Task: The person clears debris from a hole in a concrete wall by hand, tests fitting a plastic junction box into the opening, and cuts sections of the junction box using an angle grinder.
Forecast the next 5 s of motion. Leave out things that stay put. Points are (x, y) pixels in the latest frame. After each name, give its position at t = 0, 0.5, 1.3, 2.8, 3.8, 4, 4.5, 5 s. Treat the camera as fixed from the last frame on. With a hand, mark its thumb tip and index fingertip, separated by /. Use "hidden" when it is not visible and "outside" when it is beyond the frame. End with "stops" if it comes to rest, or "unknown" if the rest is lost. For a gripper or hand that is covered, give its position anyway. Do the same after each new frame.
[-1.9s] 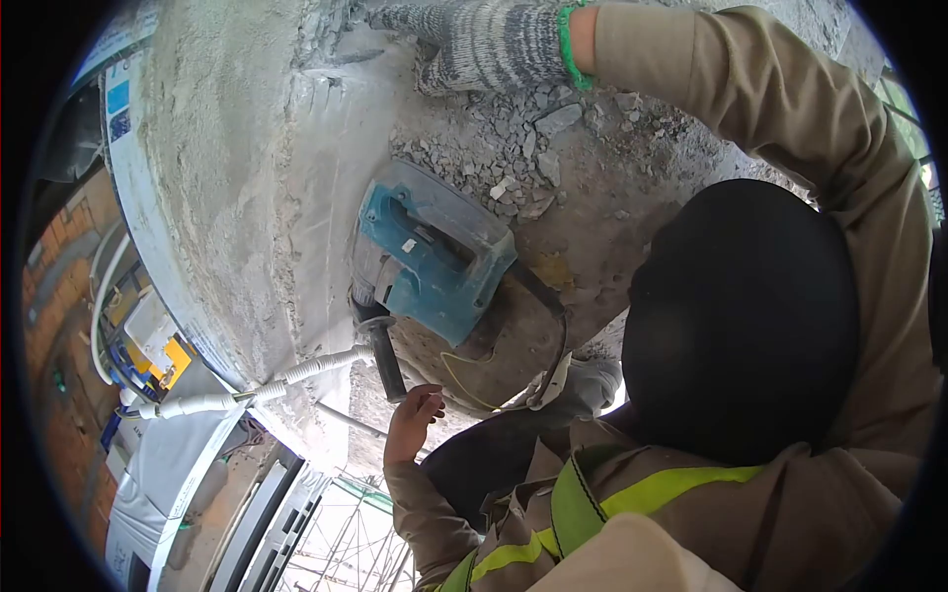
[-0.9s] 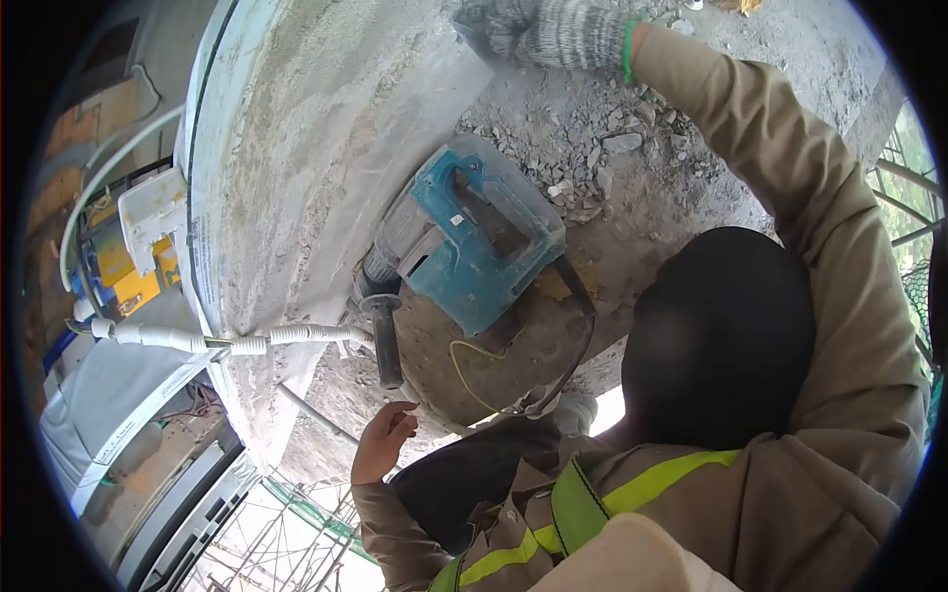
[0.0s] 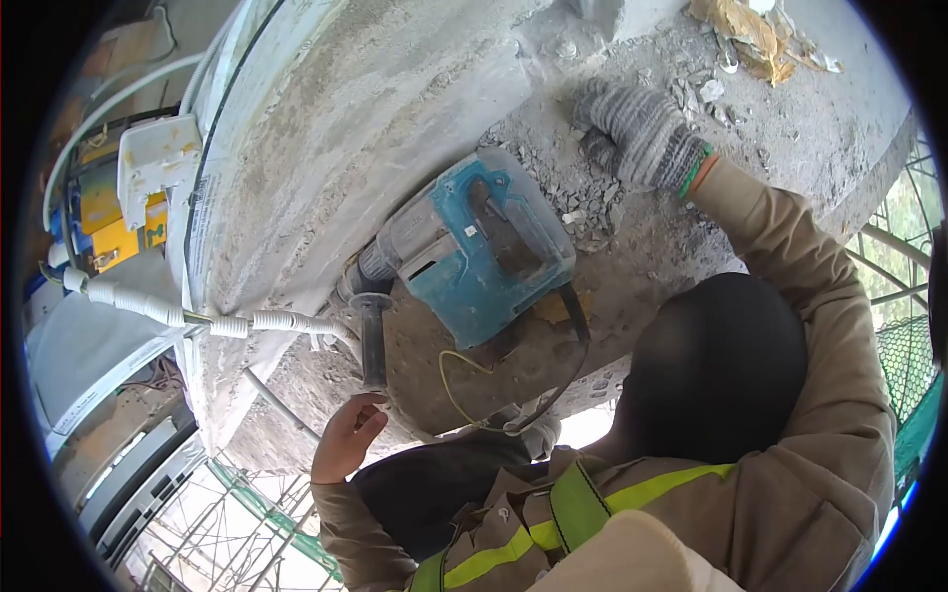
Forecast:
white plastic junction box: (157, 163) (157, 163) (157, 163) (157, 163) (289, 354) (551, 232) (599, 167) (602, 164)
left hand: (382, 419)/(382, 403) (382, 418)/(383, 402) (376, 428)/(375, 407) (356, 394)/(353, 384) (276, 387)/(184, 313) (502, 274)/(543, 233) (546, 215)/(584, 208) (613, 216)/(638, 199)
right hand: (599, 136)/(579, 109) (584, 130)/(569, 88) (566, 118)/(567, 100) (582, 122)/(580, 110) (624, 142)/(591, 121) (704, 250)/(662, 209) (672, 220)/(636, 105) (647, 147)/(615, 113)

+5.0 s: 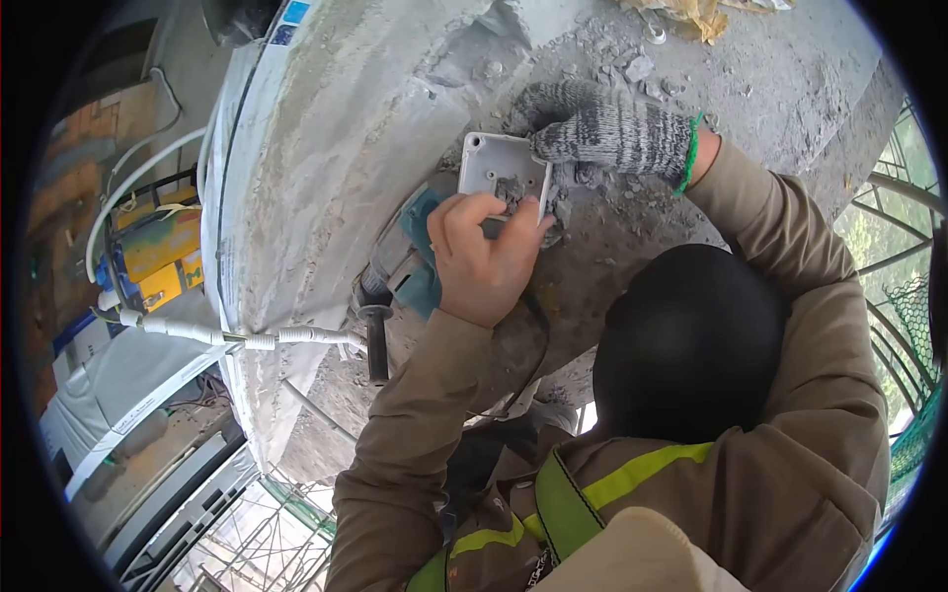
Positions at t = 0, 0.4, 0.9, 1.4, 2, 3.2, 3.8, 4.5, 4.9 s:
white plastic junction box: (504, 175) (513, 165) (497, 83) (467, 53) (463, 67) (466, 67) (476, 61) stops
left hand: (525, 217)/(527, 200) (528, 206)/(501, 168) (498, 146)/(451, 94) (201, 174)/(210, 159) (196, 180)/(206, 172) (194, 183)/(192, 154) (195, 182)/(199, 158) stops
right hand: (537, 150)/(516, 125) (552, 149)/(516, 110) (499, 110)/(502, 117) (456, 70)/(456, 81) (463, 75)/(469, 92) (479, 72)/(494, 91) (514, 74)/(504, 76) (518, 76)/(507, 79) (512, 85)/(505, 89)

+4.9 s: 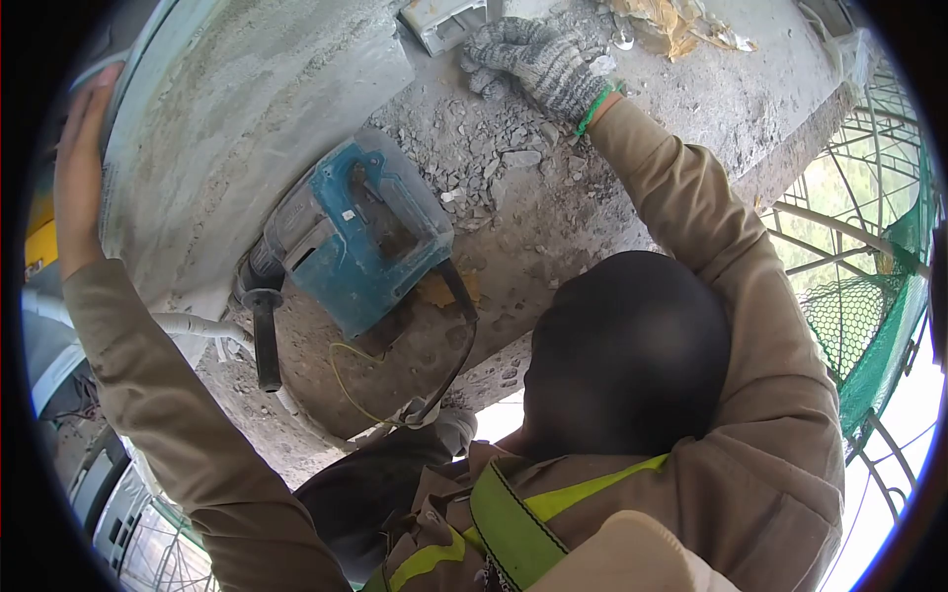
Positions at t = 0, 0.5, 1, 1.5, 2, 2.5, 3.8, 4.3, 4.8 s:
left hand: (105, 85)/(113, 65) (108, 81)/(114, 66) (107, 85)/(113, 66) (108, 80)/(113, 72) (106, 79)/(108, 72) (110, 78)/(117, 78) (118, 69)/(126, 64) stops

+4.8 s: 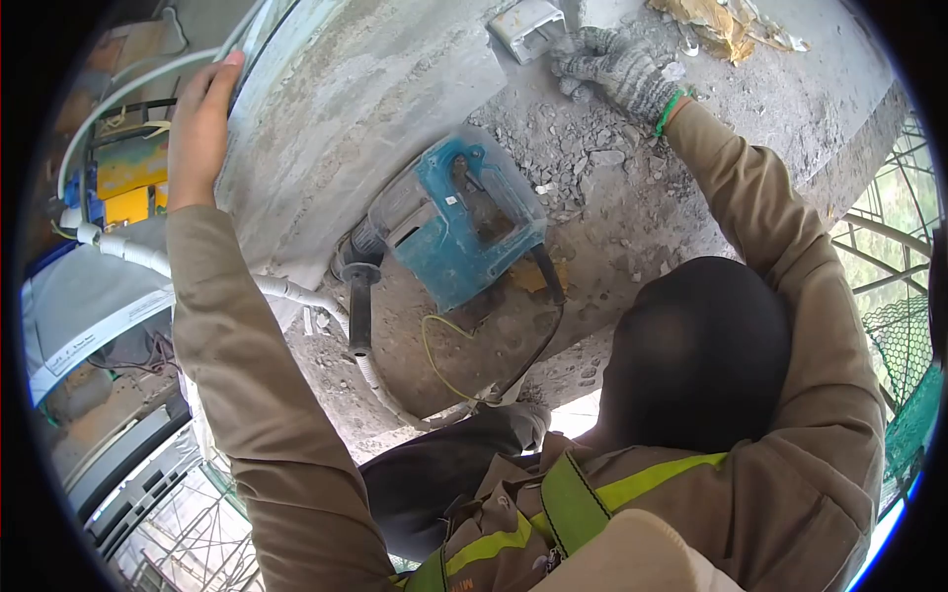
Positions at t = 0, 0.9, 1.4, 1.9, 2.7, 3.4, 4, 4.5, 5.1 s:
white plastic junction box: (527, 30) (567, 171) (550, 178) stops
left hand: (232, 58)/(230, 64) (222, 53)/(226, 60) (224, 53)/(222, 62) (183, 88)/(212, 62) (189, 88)/(209, 61) unknown
right hand: (565, 64)/(553, 52) (594, 154)/(588, 144) (530, 66)/(521, 45) (540, 83)/(519, 59) (492, 68)/(475, 47) (493, 49)/(478, 42) unknown

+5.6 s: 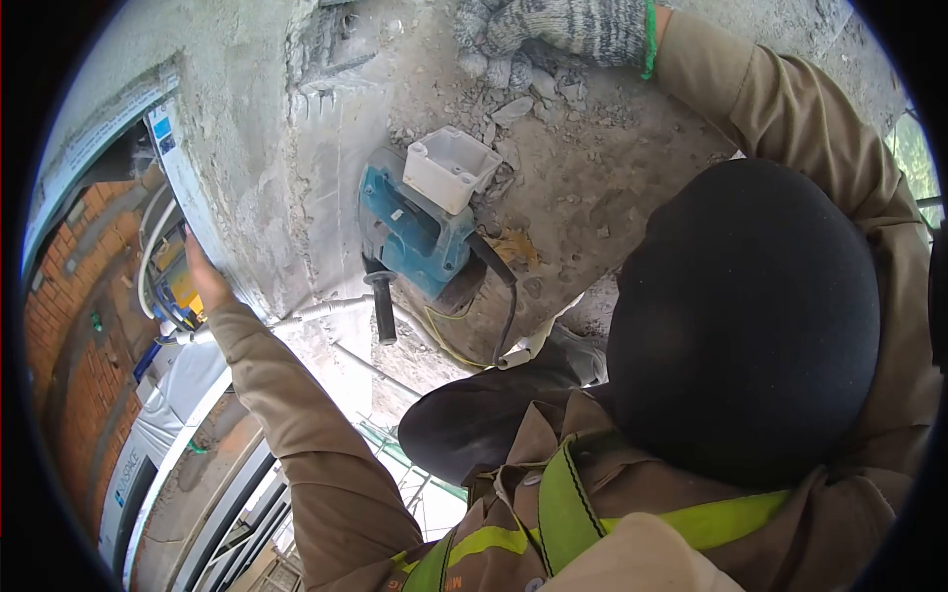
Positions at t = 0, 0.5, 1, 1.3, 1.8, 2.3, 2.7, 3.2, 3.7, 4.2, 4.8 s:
white plastic junction box: (450, 167) (450, 167) (449, 165) (286, 310) (345, 369) (369, 355) (363, 58) (350, 52) (340, 47) (352, 35) (308, 351)
left hand: (187, 234)/(201, 214) (184, 228)/(199, 209) (292, 355)/(272, 350) (333, 410)/(320, 373) (347, 391)/(312, 365) (369, 377)/(325, 354) (407, 392)/(381, 356) (417, 393)/(403, 356) (420, 371)/(411, 344) (416, 365)/(414, 354) (303, 404)/(288, 347)

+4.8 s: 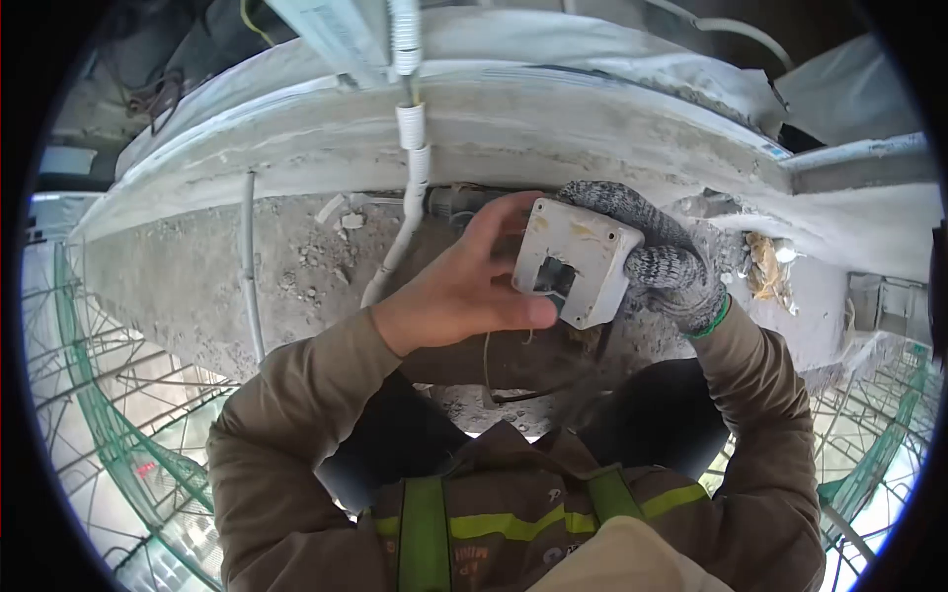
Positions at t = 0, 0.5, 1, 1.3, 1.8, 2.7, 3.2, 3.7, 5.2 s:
white plastic junction box: (575, 262) (455, 256) outside outside outside (163, 499) hidden hidden hidden
left hand: (552, 310)/(544, 212) (476, 282)/(455, 188) outside (578, 2)/outside (583, 18)/outside (147, 518)/(132, 433) unknown
right hand: (632, 268)/(583, 196) (524, 264)/(503, 204) outside outside (644, 6)/(656, 3) unknown

